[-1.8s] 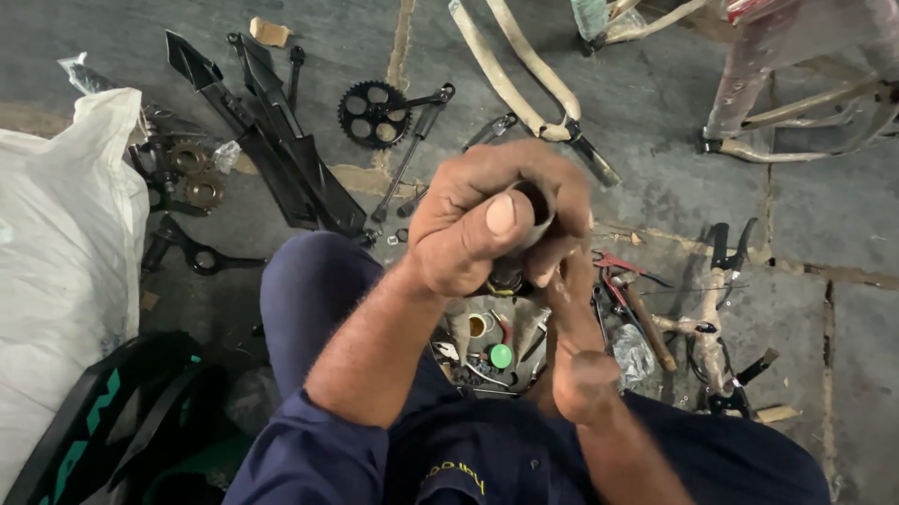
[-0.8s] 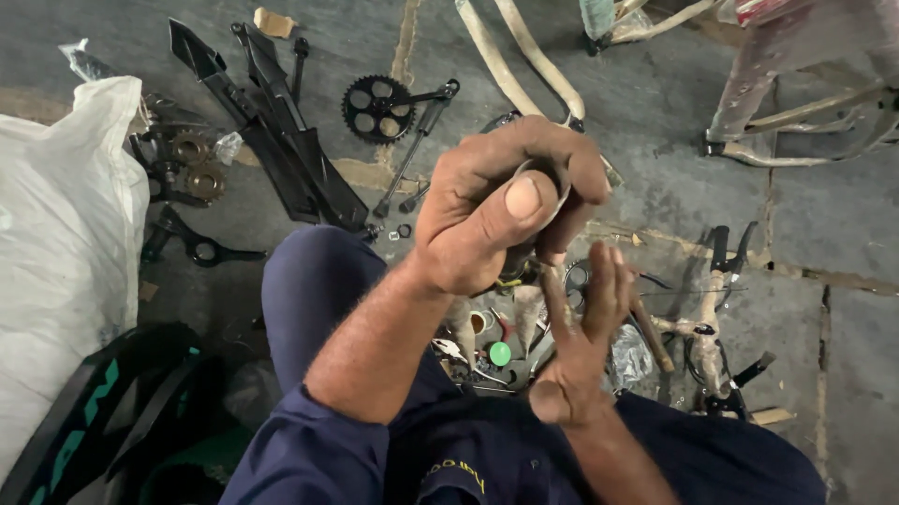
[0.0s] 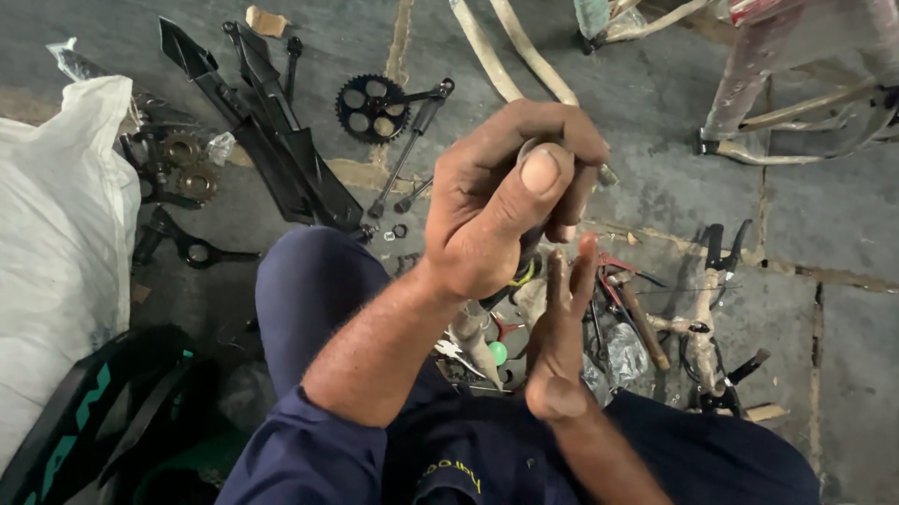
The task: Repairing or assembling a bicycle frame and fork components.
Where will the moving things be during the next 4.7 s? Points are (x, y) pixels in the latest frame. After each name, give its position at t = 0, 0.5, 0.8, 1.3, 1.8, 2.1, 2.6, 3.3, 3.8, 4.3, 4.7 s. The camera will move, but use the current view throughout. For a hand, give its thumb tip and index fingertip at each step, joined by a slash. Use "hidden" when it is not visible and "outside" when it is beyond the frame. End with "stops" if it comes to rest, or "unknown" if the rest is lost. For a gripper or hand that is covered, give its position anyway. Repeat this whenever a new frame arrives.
cream-wrapped bicycle fork with silver steerer tube: (511, 269) (482, 268) (502, 274) (609, 199) (620, 234) (611, 235) (623, 233) (628, 241) (629, 233) stops
left hand: (538, 169)/(586, 163) (447, 295)/(519, 249) (524, 317)/(544, 255) (710, 246)/(691, 204) (637, 273)/(673, 254) (646, 281)/(681, 265) (658, 285)/(681, 269) (665, 291)/(683, 277) (659, 283)/(682, 267) (661, 277)/(689, 261) (670, 283)/(689, 260)
right hand: (584, 401)/(553, 248) (552, 376)/(560, 241) (559, 376)/(545, 263) (804, 448)/(712, 328) (864, 492)/(773, 345) (632, 350)/(738, 307) (679, 376)/(773, 346) (650, 355)/(759, 331) (631, 353)/(756, 334) (693, 405)/(742, 325) (794, 490)/(748, 356)

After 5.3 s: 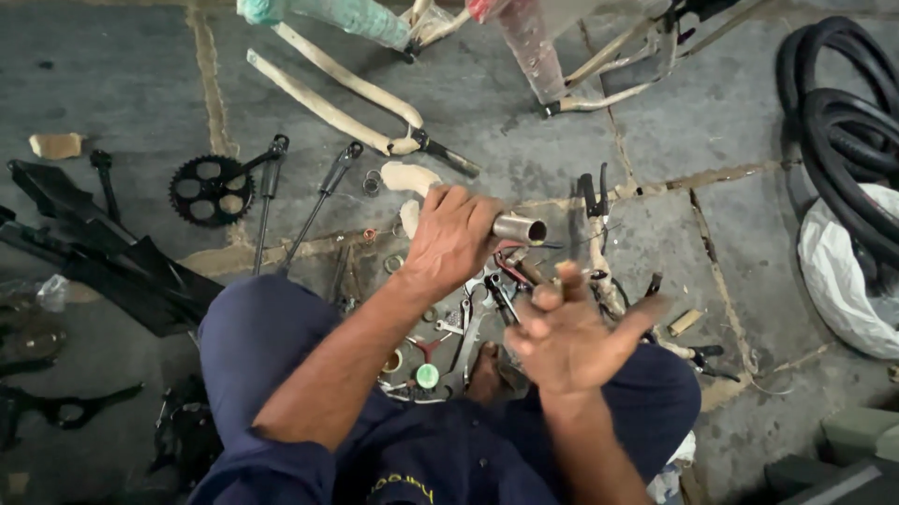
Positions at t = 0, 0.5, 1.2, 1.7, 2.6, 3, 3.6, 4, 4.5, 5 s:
cream-wrapped bicycle fork with silver steerer tube: (447, 206) (454, 214) (451, 209) (443, 211) (452, 214) (450, 214) (444, 218) (443, 220) (448, 233) (447, 238)
left hand: (513, 243)/(506, 206) (502, 251)/(514, 226) (506, 245)/(510, 218) (495, 237)/(500, 215) (504, 241)/(510, 221) (504, 240)/(506, 222) (499, 241)/(506, 220) (501, 246)/(506, 226) (514, 262)/(514, 241) (514, 261)/(517, 247)
right hand: (661, 296)/(552, 258) (653, 295)/(542, 246) (688, 350)/(596, 259) (477, 346)/(553, 268) (555, 284)/(558, 276) (544, 280)/(567, 277) (554, 285)/(599, 240) (543, 291)/(556, 250) (589, 322)/(628, 242) (580, 339)/(616, 262)

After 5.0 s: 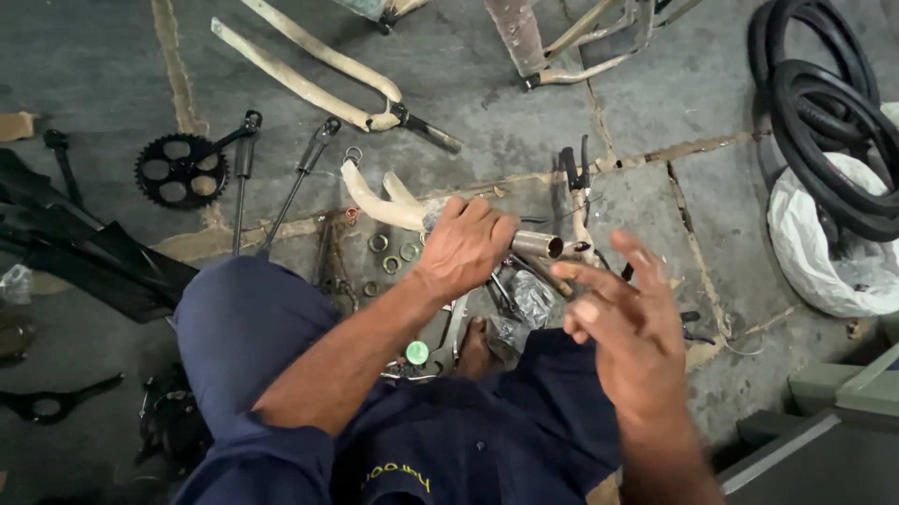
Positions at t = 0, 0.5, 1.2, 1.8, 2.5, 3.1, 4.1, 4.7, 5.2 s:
cream-wrapped bicycle fork with silver steerer tube: (438, 219) (437, 218) (433, 219) (430, 221) (427, 217) (423, 218) (405, 198) (426, 161) (413, 180)
left hand: (505, 240)/(508, 226) (503, 243)/(508, 226) (499, 239)/(500, 225) (497, 239)/(496, 222) (494, 231)/(491, 212) (493, 234)/(489, 213) (484, 207)/(473, 180) (463, 157)/(437, 126) unknown
right hand: (575, 312)/(608, 237) (508, 305)/(567, 262) (513, 284)/(559, 243) (514, 277)/(578, 215) (484, 308)/(542, 209) (504, 311)/(557, 214) (476, 299)/(505, 241) (457, 341)/(459, 309) (402, 364)/(393, 334)

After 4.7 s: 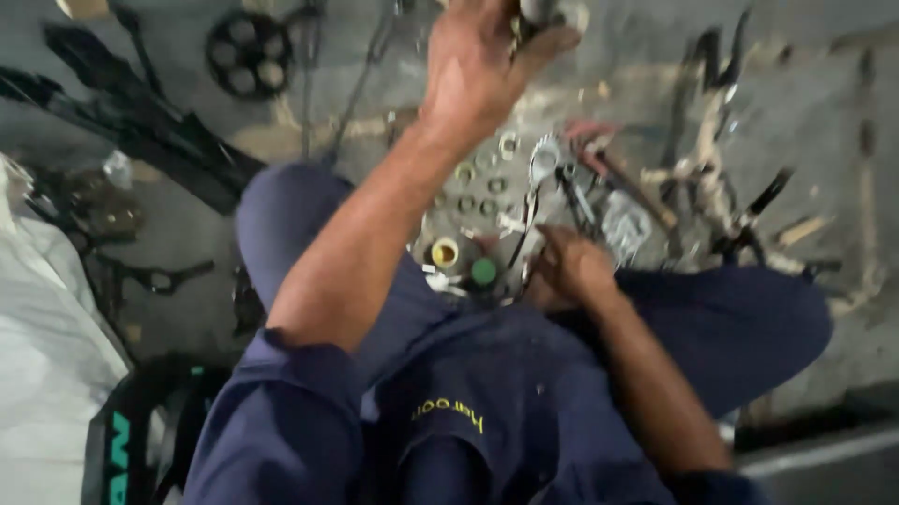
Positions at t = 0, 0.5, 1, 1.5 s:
cream-wrapped bicycle fork with silver steerer tube: (527, 35) (506, 62) (488, 85) (512, 50)
right hand: (531, 261)/(538, 227) (469, 275)/(463, 243) (457, 267)/(456, 259) (460, 261)/(452, 240)

